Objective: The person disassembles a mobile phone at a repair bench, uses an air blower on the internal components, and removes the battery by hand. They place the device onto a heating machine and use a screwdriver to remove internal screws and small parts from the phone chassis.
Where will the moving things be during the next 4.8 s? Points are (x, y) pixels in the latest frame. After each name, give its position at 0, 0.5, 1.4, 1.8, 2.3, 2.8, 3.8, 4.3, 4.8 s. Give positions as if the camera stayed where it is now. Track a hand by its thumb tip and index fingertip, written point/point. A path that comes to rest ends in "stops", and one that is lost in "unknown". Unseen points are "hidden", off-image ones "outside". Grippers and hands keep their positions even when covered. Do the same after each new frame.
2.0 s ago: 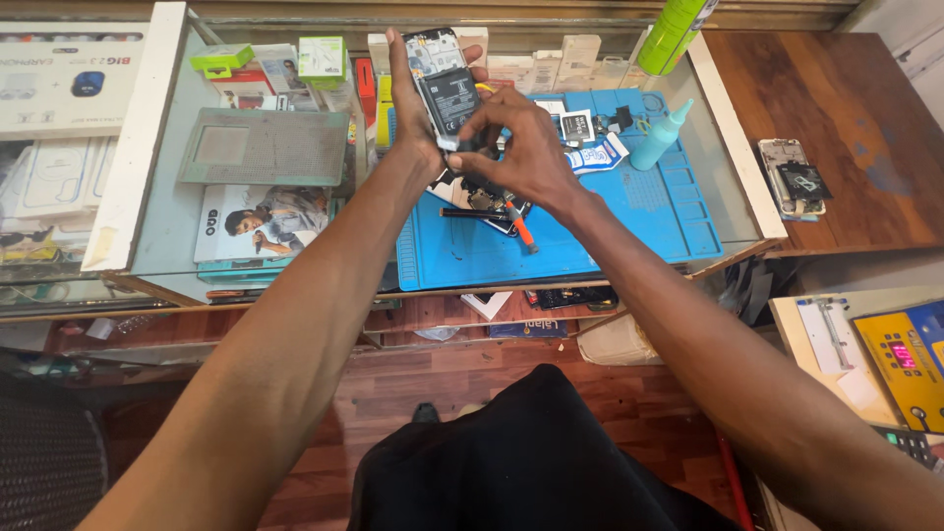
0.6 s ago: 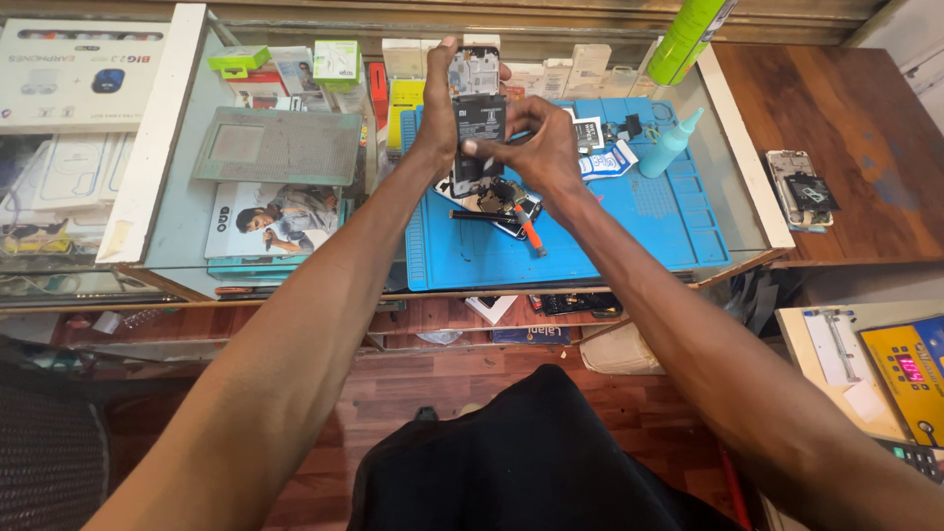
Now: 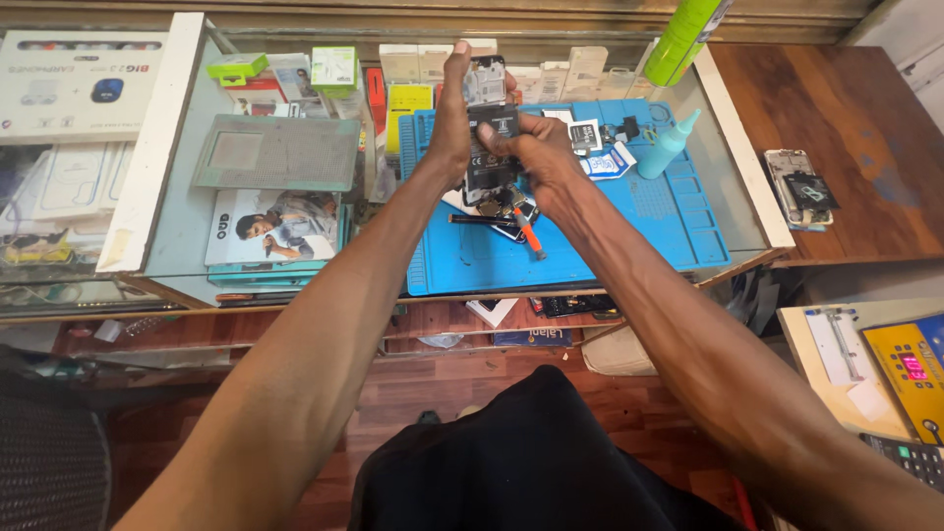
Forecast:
opened phone chassis: (490, 128) (491, 129) (490, 107) (483, 101) (477, 101) (475, 108) (454, 122) (434, 122) (430, 103)
black phone battery: (494, 137) (497, 138) (494, 128) (496, 133) (493, 121) (495, 130) (505, 108) (511, 95) (511, 92)
left hand: (460, 49)/(509, 85) (456, 51)/(506, 86) (466, 42)/(506, 78) (447, 48)/(496, 84) (441, 52)/(494, 82) (440, 57)/(473, 95) (468, 61)/(486, 73) (444, 64)/(462, 74) (444, 59)/(450, 52)
right hand: (481, 134)/(481, 128) (482, 133)/(481, 126) (475, 136)/(477, 128) (477, 136)/(478, 126) (475, 128)/(477, 126) (475, 138)/(479, 124) (509, 90)/(514, 80) (525, 70)/(527, 78) (525, 69)/(526, 69)

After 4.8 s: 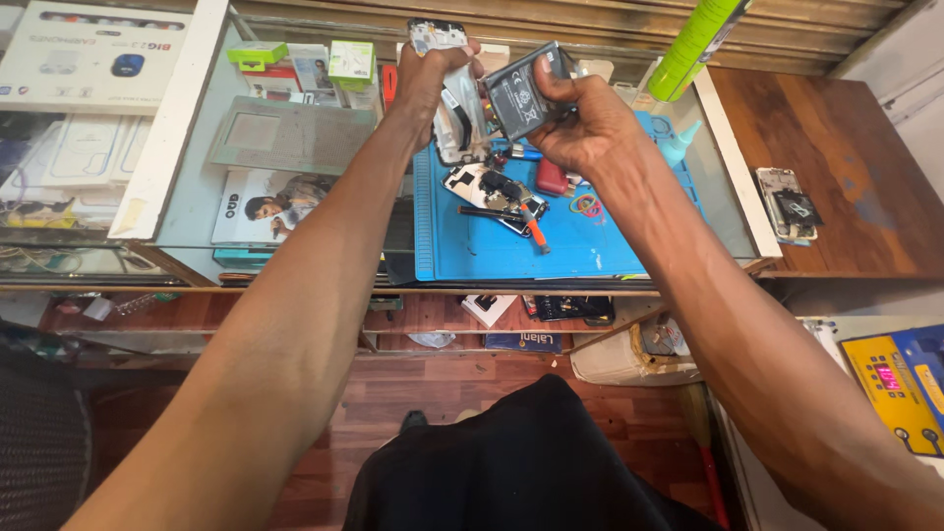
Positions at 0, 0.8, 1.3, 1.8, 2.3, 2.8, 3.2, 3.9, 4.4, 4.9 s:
opened phone chassis: (451, 97) (455, 140) (459, 142) (475, 137) (468, 165) (453, 162) (463, 159) (462, 158) (462, 156) (456, 166)
black phone battery: (531, 90) (509, 132) (508, 126) (516, 123) (524, 124) (513, 146) (517, 141) (513, 144) (500, 120) (504, 161)
left hand: (468, 55)/(474, 49) (491, 86)/(500, 98) (493, 106)/(488, 107) (500, 101)/(496, 84) (499, 132)/(470, 121) (489, 138)/(476, 112) (489, 115)/(455, 116) (490, 126)/(476, 106) (476, 114)/(474, 110) (419, 66)/(491, 109)
right hand: (547, 68)/(547, 69) (504, 118)/(513, 103) (520, 114)/(521, 117) (532, 108)/(526, 103) (528, 115)/(527, 116) (520, 142)/(524, 134) (528, 135)/(531, 140) (529, 138)/(526, 144) (520, 126)/(517, 123) (517, 141)/(496, 143)

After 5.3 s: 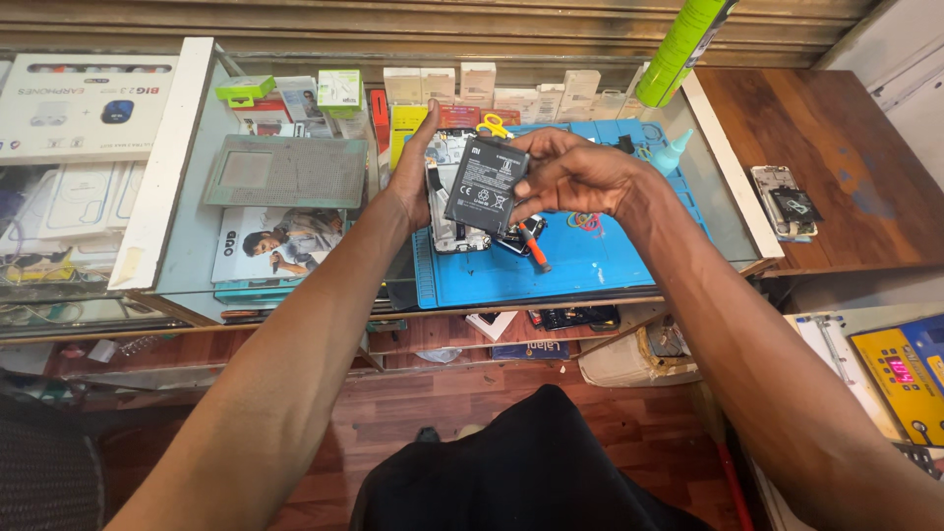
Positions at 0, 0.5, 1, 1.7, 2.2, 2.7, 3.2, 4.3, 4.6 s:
opened phone chassis: (450, 192) (452, 191) (453, 192) (455, 195) (462, 192) (464, 193) (463, 166) (885, 381) outside
black phone battery: (487, 186) (491, 183) (497, 177) (528, 188) (522, 192) (518, 196) hidden (545, 199) (545, 199)
left hand: (429, 99)/(490, 140) (425, 101)/(486, 135) (405, 103)/(479, 128) (427, 117)/(490, 138) (436, 116)/(498, 136) (439, 119)/(499, 138) (429, 98)/(484, 104) (937, 291)/outside outside
right hand: (520, 189)/(487, 169) (527, 190)/(485, 163) (527, 181)/(491, 154) (539, 182)/(526, 157) (531, 189)/(522, 164) (530, 185)/(532, 160) (508, 175)/(503, 158) (910, 408)/(915, 400) outside

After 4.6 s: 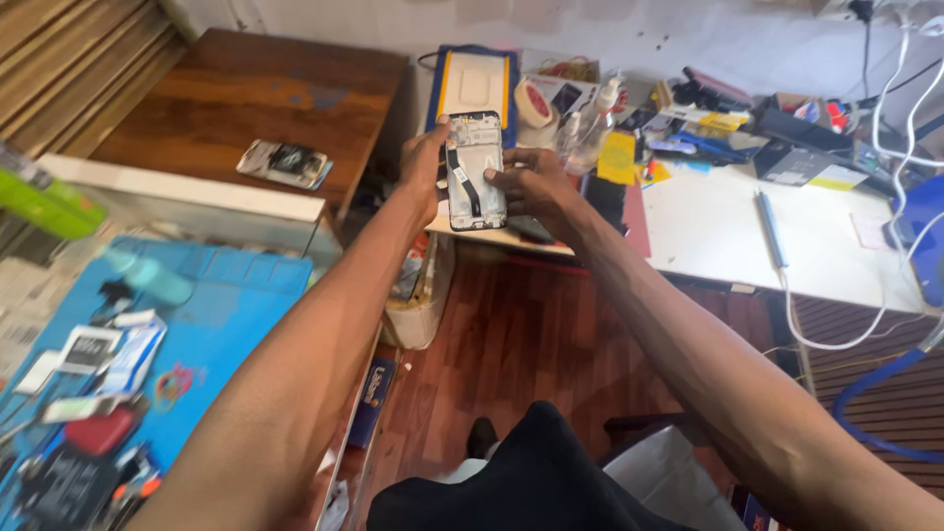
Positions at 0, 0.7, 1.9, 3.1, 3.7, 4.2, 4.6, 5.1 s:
opened phone chassis: (475, 171) (479, 38) outside (460, 9) outside (456, 35) stops
left hand: (446, 119)/(464, 134) (474, 60)/(469, 66) (469, 45)/(464, 39) (461, 53)/(458, 48) (463, 73)/(471, 62) (447, 91)/(462, 79) (449, 112)/(458, 94) (450, 107)/(460, 102)
right hand: (488, 174)/(489, 168) (502, 84)/(514, 80) (493, 56)/(503, 55) (489, 63)/(498, 67) (483, 87)/(501, 77) (493, 132)/(510, 113) (507, 139)/(518, 115) (502, 146)/(514, 126)

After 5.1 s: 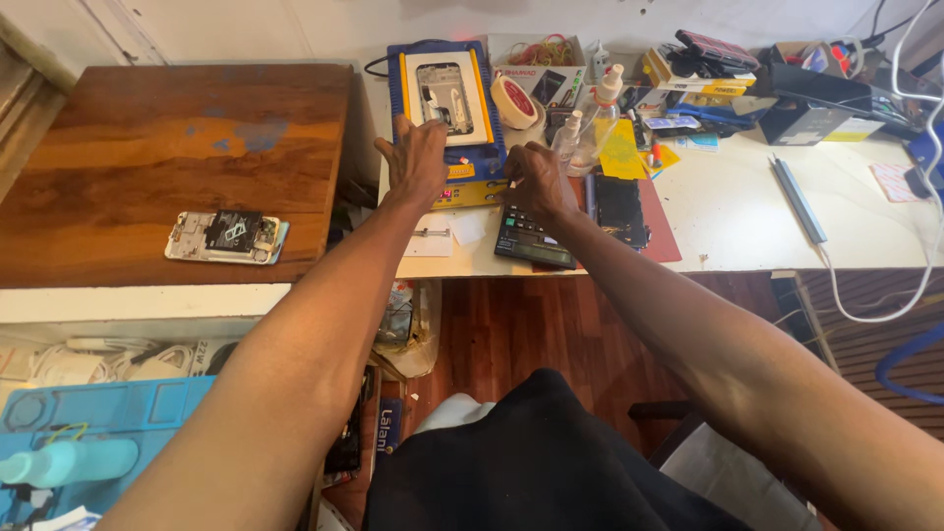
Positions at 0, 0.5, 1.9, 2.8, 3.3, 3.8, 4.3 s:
left hand: (430, 155)/(440, 148) (431, 152)/(441, 158) (433, 147)/(445, 147) (448, 159)/(445, 142) (462, 158)/(452, 137) (452, 157)/(444, 147) (454, 146)/(448, 140)
right hand: (498, 196)/(511, 173) (500, 197)/(513, 176) (501, 204)/(499, 152) (498, 146)/(507, 141) (489, 154)/(499, 142) (479, 164)/(492, 153) (490, 150)/(493, 148)

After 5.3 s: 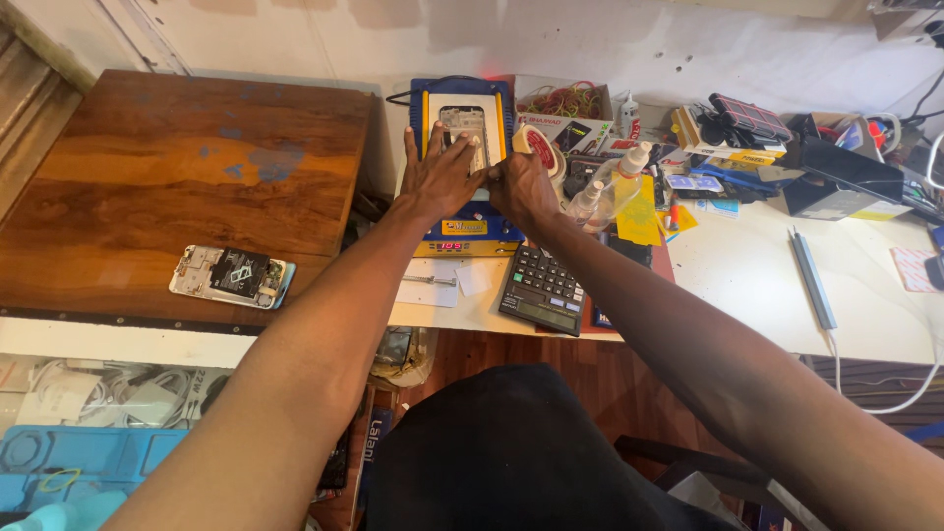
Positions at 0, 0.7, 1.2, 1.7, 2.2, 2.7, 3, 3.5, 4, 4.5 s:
left hand: (488, 170)/(472, 142) (444, 172)/(454, 163) (449, 162)/(452, 156) (453, 158)/(458, 160) (459, 179)/(457, 164) (438, 178)/(447, 170) (439, 186)/(446, 177) (412, 230)/(411, 228) outside outside
right hand: (491, 171)/(501, 176) (466, 159)/(472, 160) (464, 157)/(473, 158) (469, 164)/(469, 164) (485, 172)/(473, 166) (493, 180)/(480, 172) (489, 184)/(474, 178) (402, 209)/(404, 215) outside outside

